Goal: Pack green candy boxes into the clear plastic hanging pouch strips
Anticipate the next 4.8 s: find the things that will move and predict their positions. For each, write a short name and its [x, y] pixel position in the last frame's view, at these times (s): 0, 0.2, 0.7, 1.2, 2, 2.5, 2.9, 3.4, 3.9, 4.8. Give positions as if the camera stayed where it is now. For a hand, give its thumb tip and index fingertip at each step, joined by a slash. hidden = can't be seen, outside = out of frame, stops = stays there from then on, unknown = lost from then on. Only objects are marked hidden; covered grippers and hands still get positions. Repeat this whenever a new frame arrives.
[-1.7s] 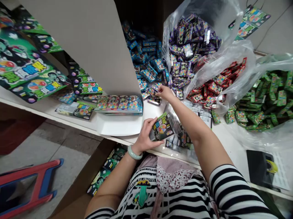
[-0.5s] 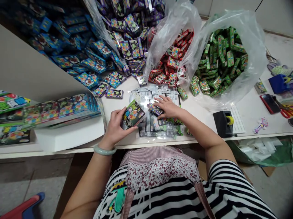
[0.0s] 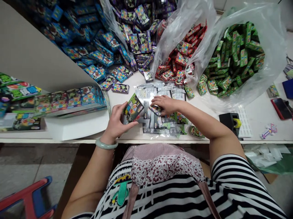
clear pouch with printed card: [133, 110] [133, 109] [148, 114] [151, 117] [138, 112] [124, 115] [126, 115] [120, 113] [133, 110] [151, 120]
purple candy box: [156, 109] [163, 102] [167, 114] [165, 112] hidden hidden hidden hidden hidden hidden
blue candy box: [122, 74] [122, 74] [122, 74] [122, 74] [122, 74] [121, 75] [124, 79] [143, 86] [168, 107] [165, 116]
left hand: [138, 122]/[128, 101] [138, 121]/[128, 101] [146, 124]/[144, 103] [147, 128]/[147, 106] [142, 125]/[132, 102] [130, 130]/[116, 105] [132, 128]/[119, 105] [128, 125]/[114, 105] [138, 121]/[128, 102] [149, 130]/[148, 109]
right hand: [162, 115]/[151, 106] [161, 109]/[156, 95] [165, 122]/[157, 107] [164, 122]/[155, 105] [140, 84]/[139, 83] [129, 81]/[125, 77] [124, 83]/[127, 76] [148, 91]/[141, 83] [166, 110]/[171, 98] [170, 122]/[162, 113]

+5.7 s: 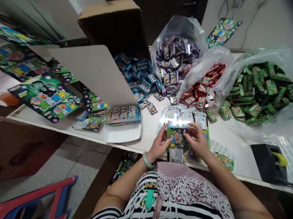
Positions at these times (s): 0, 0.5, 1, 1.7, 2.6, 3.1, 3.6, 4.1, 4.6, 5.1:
clear pouch with printed card: [177, 142] [178, 145] [177, 145] [174, 145] [177, 146] [178, 148] [176, 146] [170, 142] [169, 141] [179, 147]
left hand: [171, 140]/[167, 125] [174, 142]/[172, 129] [175, 142]/[175, 130] [173, 129]/[172, 125] [177, 133]/[175, 135] [178, 133]/[177, 136] [176, 136]/[175, 130] [175, 132]/[172, 130] [176, 132]/[173, 129] [181, 134]/[178, 134]
right hand: [184, 135]/[187, 125] [187, 137]/[189, 133] [190, 134]/[187, 131] [187, 132]/[186, 129] [186, 137]/[186, 137] [187, 138]/[186, 138] [187, 137]/[186, 137] [224, 140]/[221, 138] [231, 150]/[231, 151] [186, 131]/[188, 133]

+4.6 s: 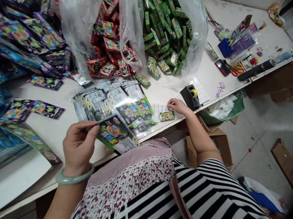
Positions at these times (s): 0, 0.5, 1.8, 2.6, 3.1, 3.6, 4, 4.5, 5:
clear pouch with printed card: [114, 134] [121, 136] outside outside stops
clear pouch with printed card: hidden hidden hidden [128, 109] [112, 115] [86, 131] [80, 137] [75, 161] [103, 153]
left hand: [99, 127]/[92, 125] [100, 128]/[99, 128] outside [127, 125]/[121, 111] [99, 112]/[98, 106] [75, 137]/[83, 128] [75, 146]/[78, 129] [57, 169]/[64, 147] [70, 158]/[55, 141]
right hand: [168, 106]/[169, 107] [100, 122]/[104, 123] [104, 123]/[109, 121] [122, 103]/[117, 85] [103, 88]/[101, 74] [83, 132]/[91, 123] [64, 143]/[76, 138] [79, 158]/[97, 143] [115, 152]/[118, 140]

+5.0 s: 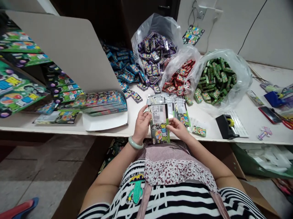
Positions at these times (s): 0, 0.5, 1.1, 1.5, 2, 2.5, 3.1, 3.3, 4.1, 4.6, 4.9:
clear pouch with printed card: [160, 123] [165, 127] [164, 123] [161, 119] [161, 119] [160, 120] [162, 120] [160, 121] [165, 120] [159, 121] [161, 122]
left hand: [151, 115]/[148, 106] [159, 119]/[159, 106] [159, 107]/[158, 111] [155, 104]/[155, 102] [158, 105]/[156, 105] [157, 111]/[156, 109] [158, 110]/[157, 108] [156, 110]/[154, 108] [161, 110]/[159, 109] [159, 109]/[156, 109] [161, 110]/[158, 106]
right hand: [166, 126]/[168, 122] [172, 118]/[176, 110] [174, 108]/[170, 108] [166, 105]/[166, 103] [163, 105]/[166, 106] [165, 111]/[167, 112] [172, 110]/[171, 107] [199, 115]/[197, 115] [177, 106]/[179, 109] [158, 107]/[161, 108] [159, 109]/[158, 108]

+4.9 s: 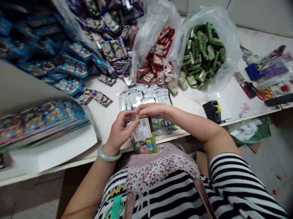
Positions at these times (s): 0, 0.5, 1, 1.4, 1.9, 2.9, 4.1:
clear pouch with printed card: [143, 136] [131, 115] [133, 117] [136, 118] [134, 116] [134, 119] [128, 118]
green candy box: [172, 89] [173, 88] [175, 92] [163, 107] [158, 105] hidden hidden
left hand: [139, 121]/[135, 115] [113, 114]/[107, 112] [123, 124]/[114, 117] [139, 127]/[135, 111] [135, 126]/[130, 107] [136, 129]/[129, 110] [132, 129]/[121, 111]
right hand: [137, 118]/[135, 116] [173, 93]/[176, 89] [178, 95]/[179, 92] [171, 105]/[164, 104] [160, 114]/[157, 97] [154, 96]/[149, 92] [160, 112]/[159, 99]

